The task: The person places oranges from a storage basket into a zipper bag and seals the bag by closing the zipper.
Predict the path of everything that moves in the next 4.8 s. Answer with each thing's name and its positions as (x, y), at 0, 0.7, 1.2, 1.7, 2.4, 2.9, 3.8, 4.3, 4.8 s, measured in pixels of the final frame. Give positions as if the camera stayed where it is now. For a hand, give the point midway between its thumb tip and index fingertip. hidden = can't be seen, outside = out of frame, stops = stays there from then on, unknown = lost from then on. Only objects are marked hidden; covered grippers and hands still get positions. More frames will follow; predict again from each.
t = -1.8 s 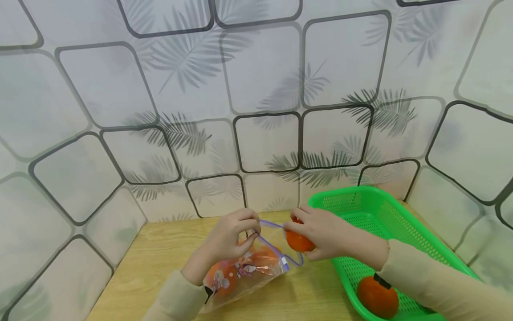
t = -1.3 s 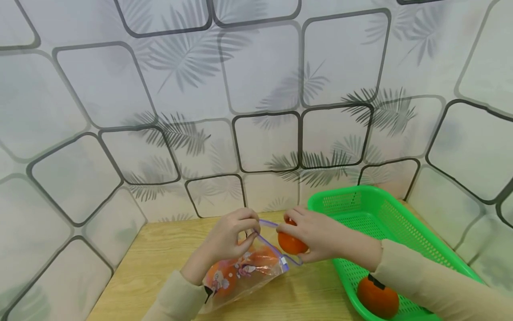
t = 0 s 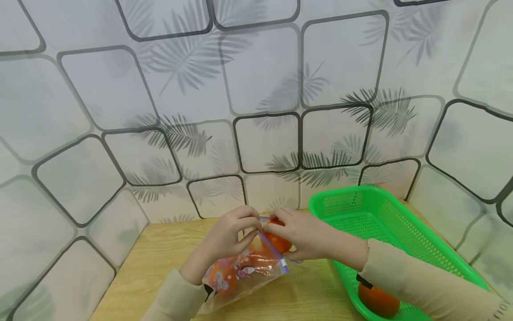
orange: (277, 238) (270, 242) (255, 247) (251, 249) hidden hidden hidden hidden hidden
right hand: (272, 242) (272, 241) (280, 247) (292, 246) (311, 246) (320, 246) (336, 252) (343, 258) (349, 266)

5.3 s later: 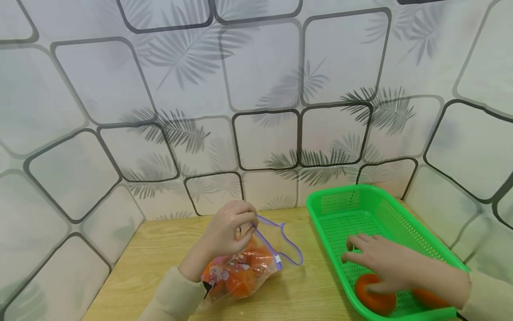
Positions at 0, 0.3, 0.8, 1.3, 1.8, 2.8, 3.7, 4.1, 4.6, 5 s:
orange: (375, 294) (375, 294) (374, 294) (375, 296) (376, 294) (369, 277) (356, 259) (345, 248) (335, 242) (329, 239)
right hand: (351, 276) (354, 284) (359, 290) (366, 298) (367, 296) (360, 277) (348, 259) (337, 249) (327, 243) (322, 240)

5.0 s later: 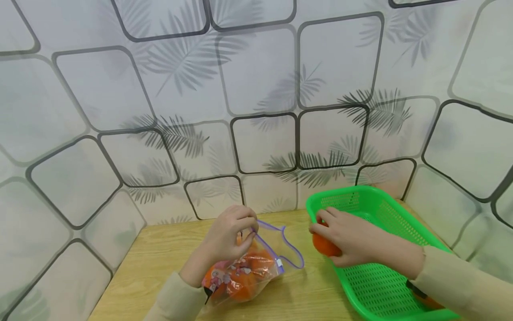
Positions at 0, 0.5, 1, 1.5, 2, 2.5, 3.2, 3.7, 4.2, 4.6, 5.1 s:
orange: (328, 241) (318, 240) (307, 241) (296, 241) (288, 241) (282, 242) (278, 242) (277, 242) (275, 246) (269, 247) (256, 249)
right hand: (321, 242) (311, 242) (301, 244) (291, 245) (281, 246) (276, 247) stops

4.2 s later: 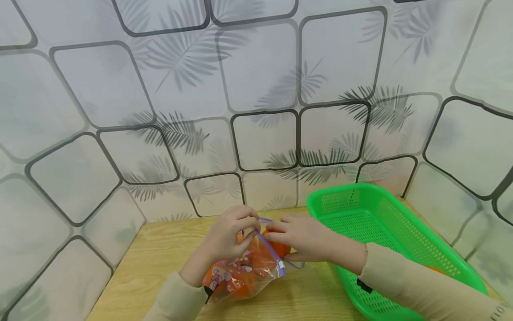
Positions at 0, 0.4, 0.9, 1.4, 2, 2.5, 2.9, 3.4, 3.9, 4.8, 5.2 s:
orange: (276, 243) (269, 245) (257, 246) hidden hidden hidden hidden hidden hidden hidden hidden
right hand: (273, 249) (273, 246) (275, 248) (282, 251) (297, 254) (308, 254) (315, 253) (322, 250) (329, 250) (347, 253) (354, 255)

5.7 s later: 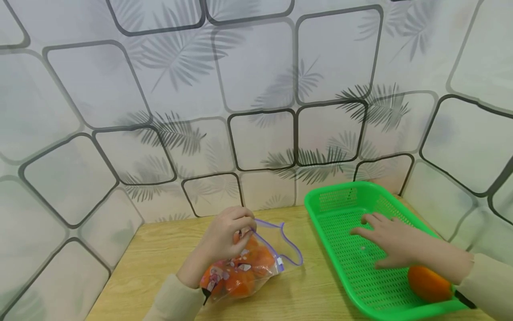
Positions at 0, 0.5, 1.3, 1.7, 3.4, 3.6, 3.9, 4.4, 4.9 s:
orange: (429, 284) (429, 284) (429, 284) (429, 284) hidden hidden hidden (410, 271) (397, 263)
right hand: (361, 251) (371, 253) (388, 261) (393, 264) unknown

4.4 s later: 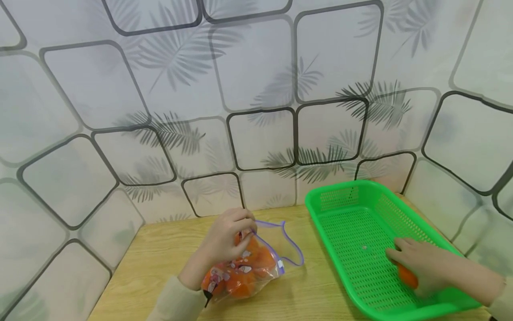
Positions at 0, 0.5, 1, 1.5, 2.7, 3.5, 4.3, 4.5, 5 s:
orange: (411, 273) (399, 265) (391, 262) (379, 256) (370, 249) (349, 244) (324, 237) (317, 236) (303, 237)
right hand: (403, 273) (391, 270) (380, 266) (368, 260) (360, 252) (339, 248) (315, 241) (308, 240) (294, 241)

